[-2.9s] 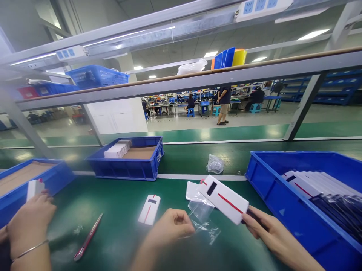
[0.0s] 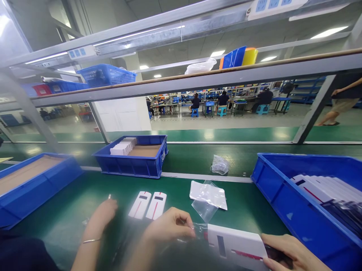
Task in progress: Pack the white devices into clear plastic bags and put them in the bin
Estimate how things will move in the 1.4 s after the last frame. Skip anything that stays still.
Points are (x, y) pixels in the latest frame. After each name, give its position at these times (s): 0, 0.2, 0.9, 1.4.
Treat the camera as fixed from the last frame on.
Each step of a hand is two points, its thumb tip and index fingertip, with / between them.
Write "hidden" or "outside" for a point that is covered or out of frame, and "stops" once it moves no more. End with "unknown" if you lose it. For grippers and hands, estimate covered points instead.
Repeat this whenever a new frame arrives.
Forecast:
white device with red stripe: (236, 247) (235, 246) (229, 231) (210, 231)
clear plastic bag: (203, 233) (202, 232) (196, 226) hidden
left hand: (198, 237)/(192, 234) (198, 237)/(195, 231) (211, 262)/(205, 209) (212, 249)/(210, 214)
right hand: (259, 255)/(263, 263) (255, 252)/(263, 261) (246, 233)/(239, 234) (221, 233)/(227, 243)

